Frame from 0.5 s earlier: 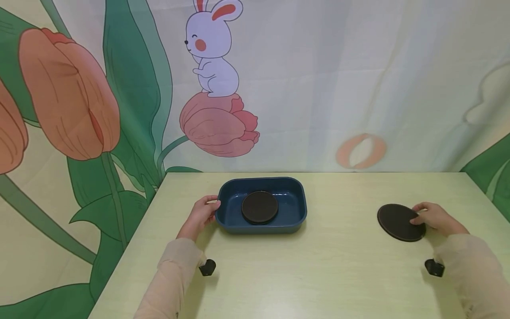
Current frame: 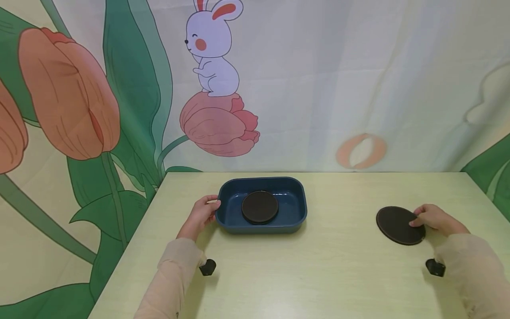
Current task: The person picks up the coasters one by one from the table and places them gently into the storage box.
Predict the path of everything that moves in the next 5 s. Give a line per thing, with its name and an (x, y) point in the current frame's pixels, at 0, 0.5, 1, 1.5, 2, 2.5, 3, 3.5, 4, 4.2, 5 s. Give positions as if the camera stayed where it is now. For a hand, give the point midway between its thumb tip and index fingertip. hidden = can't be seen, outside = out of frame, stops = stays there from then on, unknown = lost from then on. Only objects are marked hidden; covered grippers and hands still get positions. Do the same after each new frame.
dark round coaster: (402, 223) (401, 223) (401, 217) (387, 204) (361, 195) (333, 191) (307, 192) (287, 192) (272, 196) (269, 197) (260, 201)

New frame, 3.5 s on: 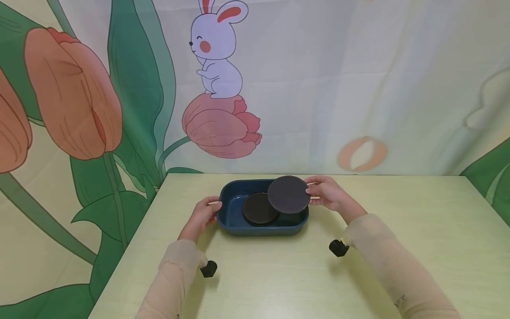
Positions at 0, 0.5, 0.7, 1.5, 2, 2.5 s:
dark round coaster: (288, 194) (273, 198) (270, 198) (261, 202) (262, 205) (262, 207)
right hand: (301, 185) (287, 187) (284, 188) (274, 192) (275, 196) (275, 196)

